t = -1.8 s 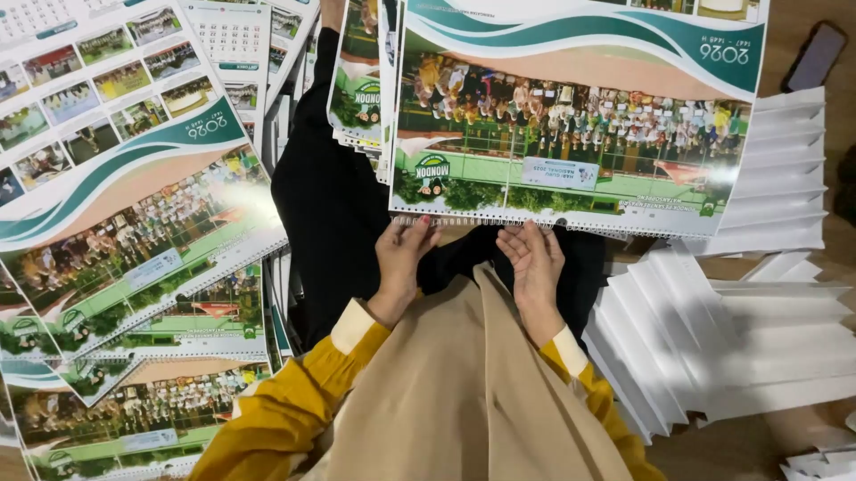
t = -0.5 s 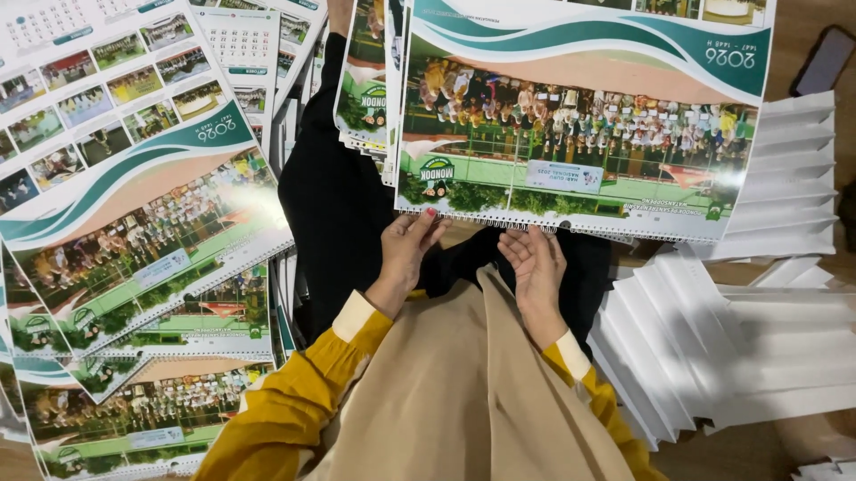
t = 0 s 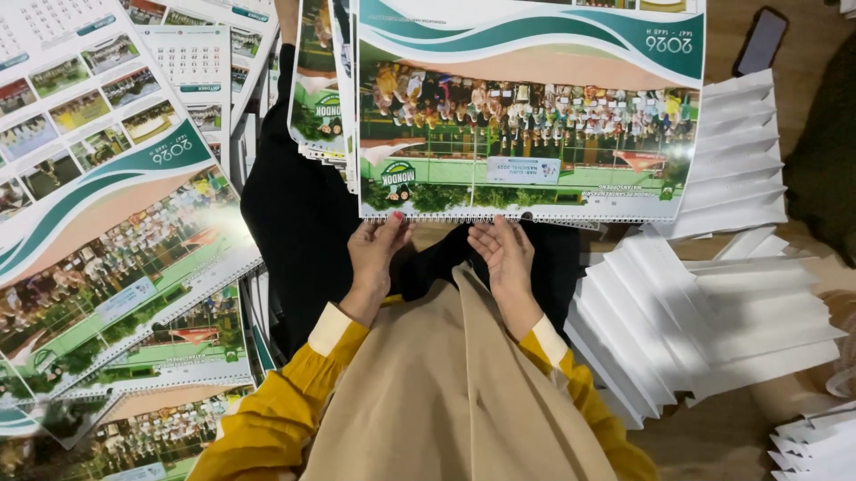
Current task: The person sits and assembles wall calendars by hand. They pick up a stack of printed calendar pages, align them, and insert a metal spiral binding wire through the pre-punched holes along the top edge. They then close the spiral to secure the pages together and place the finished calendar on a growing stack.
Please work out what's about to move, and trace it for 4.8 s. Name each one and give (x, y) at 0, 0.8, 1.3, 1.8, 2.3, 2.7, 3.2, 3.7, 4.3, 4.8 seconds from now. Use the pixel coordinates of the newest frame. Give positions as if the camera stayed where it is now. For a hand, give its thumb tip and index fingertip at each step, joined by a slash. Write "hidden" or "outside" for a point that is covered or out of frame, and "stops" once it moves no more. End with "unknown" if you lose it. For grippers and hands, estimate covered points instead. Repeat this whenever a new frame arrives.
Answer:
2026 wall calendar: (530, 107) (528, 106) (525, 102) (526, 102) (520, 89) (525, 96) (523, 102) (447, 81) (356, 80) (381, 70)
set of punched calendar pages: hidden hidden hidden hidden hidden hidden hidden (656, 78) (586, 104) (605, 98)
white spiral binding wire: (441, 219) (440, 221) (440, 220) (440, 223) (435, 222) (436, 220) (434, 220) (295, 218) (155, 163) (192, 187)
left hand: (400, 214)/(395, 221) (415, 216)/(404, 219) (416, 214)/(408, 220) (420, 221)/(414, 226) (379, 218)/(383, 225) (382, 212)/(382, 216) (422, 213)/(414, 223) (387, 210)/(374, 226) (272, 201)/(233, 199) (277, 204)/(256, 214)
right hand: (499, 217)/(498, 229) (489, 221)/(496, 224) (483, 221)/(487, 218) (498, 217)/(497, 220) (497, 218)/(495, 217) (498, 216)/(494, 219) (492, 216)/(492, 217) (608, 254)/(563, 232) (511, 210)/(485, 220) (544, 201)/(541, 200)

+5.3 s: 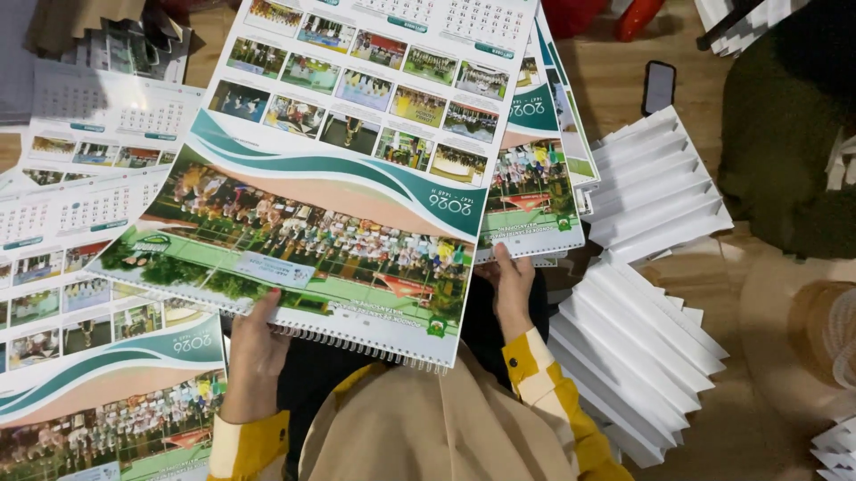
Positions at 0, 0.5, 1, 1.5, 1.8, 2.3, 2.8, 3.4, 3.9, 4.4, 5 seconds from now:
2026 wall calendar: (341, 160) (119, 189) (50, 317) (161, 250) stops
set of punched calendar pages: (531, 154) (434, 128) (428, 122) (432, 114) (439, 103) (434, 100) (414, 99) (432, 106) (415, 93) (414, 96) (423, 94)
white spiral binding wire: (167, 297) outside hidden hidden hidden hidden hidden hidden hidden hidden hidden
left hand: (273, 292)/(260, 303) (85, 341)/(86, 337) (107, 408)/(111, 414) (237, 225)/(152, 215) (435, 198)/(471, 163) (470, 218)/(465, 200) (446, 169)/(447, 166) (458, 196)/(473, 186) (440, 146)/(451, 135) (401, 140)/(431, 103) (399, 137)/(422, 110)
right hand: (498, 247)/(504, 243) (514, 241)/(523, 241) (524, 235)/(516, 248) (552, 157)/(538, 176) (573, 158)/(540, 173) (586, 186)/(586, 184) (599, 192)/(600, 184) (513, 195)/(523, 189) (540, 154)/(546, 147) (567, 165)/(588, 161) (596, 145)/(592, 153)

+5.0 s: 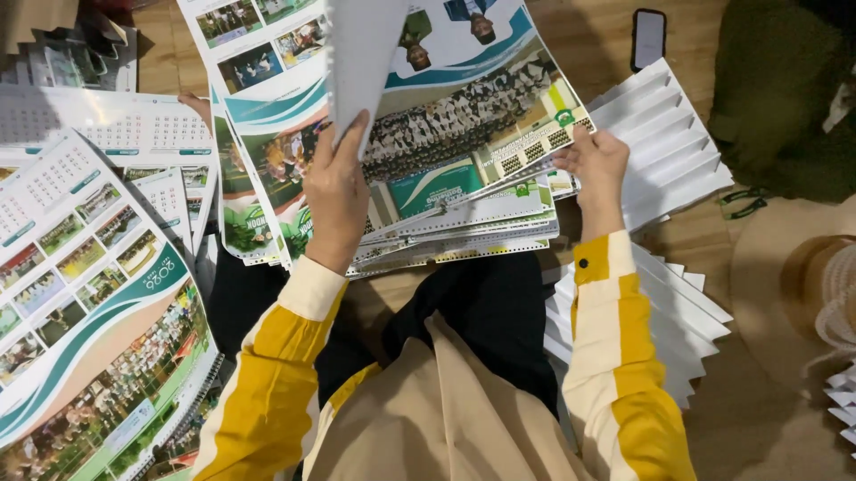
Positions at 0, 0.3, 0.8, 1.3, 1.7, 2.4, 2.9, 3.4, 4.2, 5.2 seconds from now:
set of punched calendar pages: (381, 87) (386, 108) (271, 86) (372, 204) (365, 197) (370, 228) (342, 112) (356, 57) (363, 286) (381, 195)
left hand: (351, 149)/(370, 118) (446, 234)/(444, 197) (267, 142)/(275, 146) (438, 373)/(438, 360) (194, 268)/(184, 271) (244, 295)/(232, 273) (123, 158)/(76, 142) (71, 57)/outside (180, 204)/(159, 206) (241, 166)/(210, 143)
right hand: (585, 125)/(581, 133) (559, 172)/(552, 169) (517, 189)/(518, 175) (580, 222)/(541, 223) (536, 260)/(534, 246) (534, 237)/(537, 213) (574, 97)/(576, 75) (586, 81)/(614, 35) (534, 207)/(544, 168) (532, 132)/(531, 115)

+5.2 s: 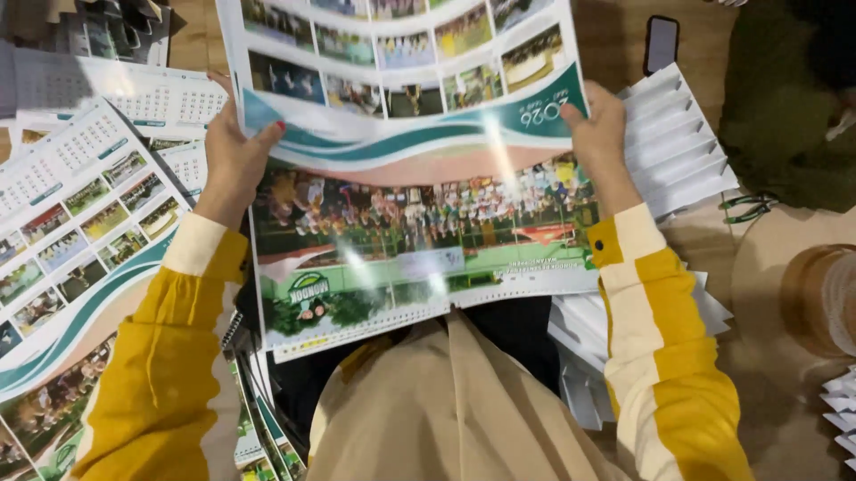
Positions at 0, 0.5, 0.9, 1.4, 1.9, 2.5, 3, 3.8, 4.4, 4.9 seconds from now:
set of punched calendar pages: (415, 154) outside (437, 12) (427, 94) (416, 145) (418, 146) stops
white spiral binding wire: hidden hidden hidden hidden hidden hidden hidden hidden (671, 228) (516, 263)
white pleated paper sheet: (698, 307) (698, 307) (698, 307) (698, 307) (698, 307) (698, 307) (698, 307) (638, 287) stops
right hand: (562, 104)/(562, 87) outside outside (595, 112)/(609, 85) (561, 172)/(580, 152) (562, 242)/(582, 201) (564, 238)/(580, 205) (625, 269)/(655, 255) (644, 249)/(665, 246) (539, 275)/(553, 270)

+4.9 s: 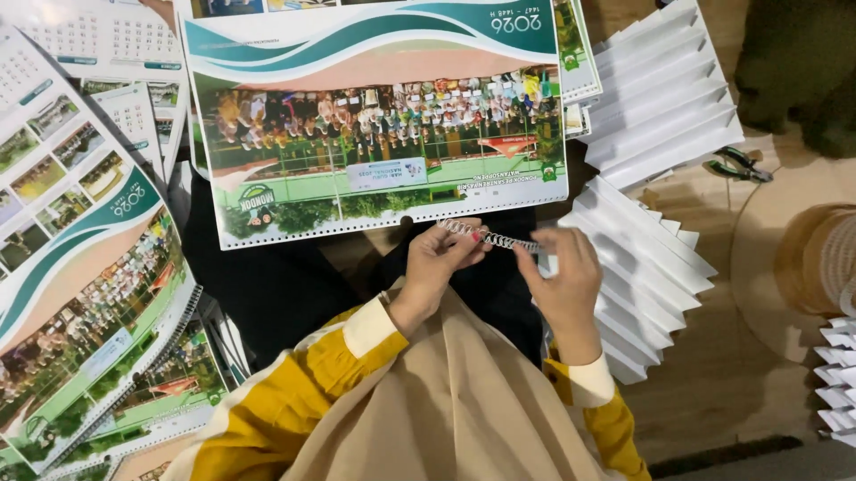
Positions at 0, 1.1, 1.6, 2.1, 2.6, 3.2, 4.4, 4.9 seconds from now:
white spiral binding wire: (492, 238) (496, 215) (495, 213) (488, 215) (486, 216) (495, 217) (497, 223) (496, 224)
left hand: (477, 235)/(478, 225) (454, 223)/(451, 228) (454, 217)/(453, 226) (450, 220)/(445, 220) (449, 217)/(438, 226) (451, 214)/(442, 226) (453, 221)/(433, 236) (448, 218)/(435, 230)
right hand: (518, 252)/(533, 247) (540, 204)/(535, 206) (540, 202)/(536, 211) (533, 202)/(528, 208) (529, 202)/(524, 209) (539, 202)/(535, 209) (539, 211)/(535, 219) (537, 209)/(533, 221)

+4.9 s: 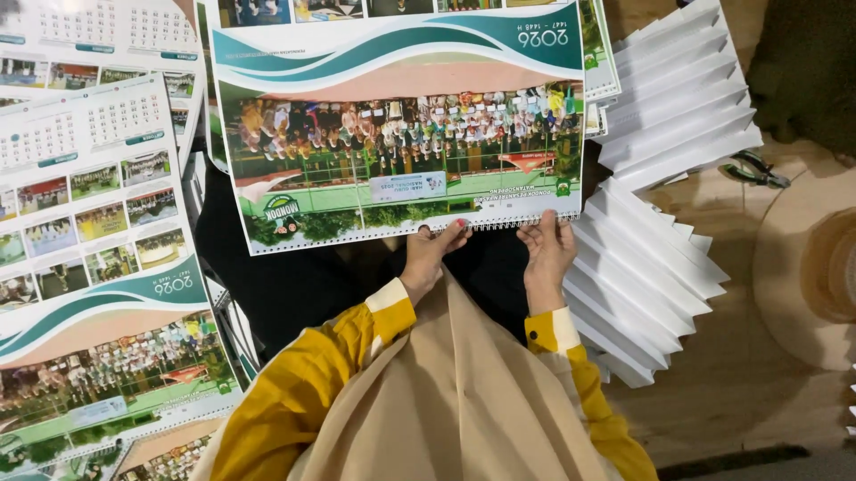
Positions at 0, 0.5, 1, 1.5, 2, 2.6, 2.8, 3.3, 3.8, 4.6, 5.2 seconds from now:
set of punched calendar pages: (401, 114) (392, 103) (395, 104) (397, 105) (390, 106) (386, 114) (387, 114) (378, 117) (383, 120) (394, 126) (431, 111)
white spiral binding wire: (508, 224) (497, 224) (500, 223) (503, 222) (500, 221) (505, 215) (503, 212) (502, 213) (509, 213) (505, 217) (545, 177)
white spiral binding wire: hidden hidden hidden hidden hidden hidden hidden hidden (601, 246) (491, 234) (439, 237)
white pleated paper sheet: (642, 270) (642, 270) (642, 270) (642, 270) (642, 270) (628, 281) (638, 291) (829, 414) (776, 376) stops
left hand: (460, 218)/(447, 228) (458, 220)/(442, 233) (464, 220)/(446, 232) (469, 226)/(442, 231) (458, 217)/(435, 224) (460, 229)/(459, 227) (459, 230)/(458, 227) (453, 231)/(455, 227) (444, 228)/(444, 227) (415, 240)/(422, 233) (402, 238)/(405, 227)
right hand: (551, 210)/(546, 223) (542, 206)/(538, 215) (535, 211)/(536, 217) (519, 213)/(522, 222) (528, 216)/(526, 215) (592, 289)/(596, 289) (660, 298)/(659, 299) (846, 426)/outside (583, 262)/(582, 267) (510, 247)/(512, 237) (456, 248)/(448, 234)

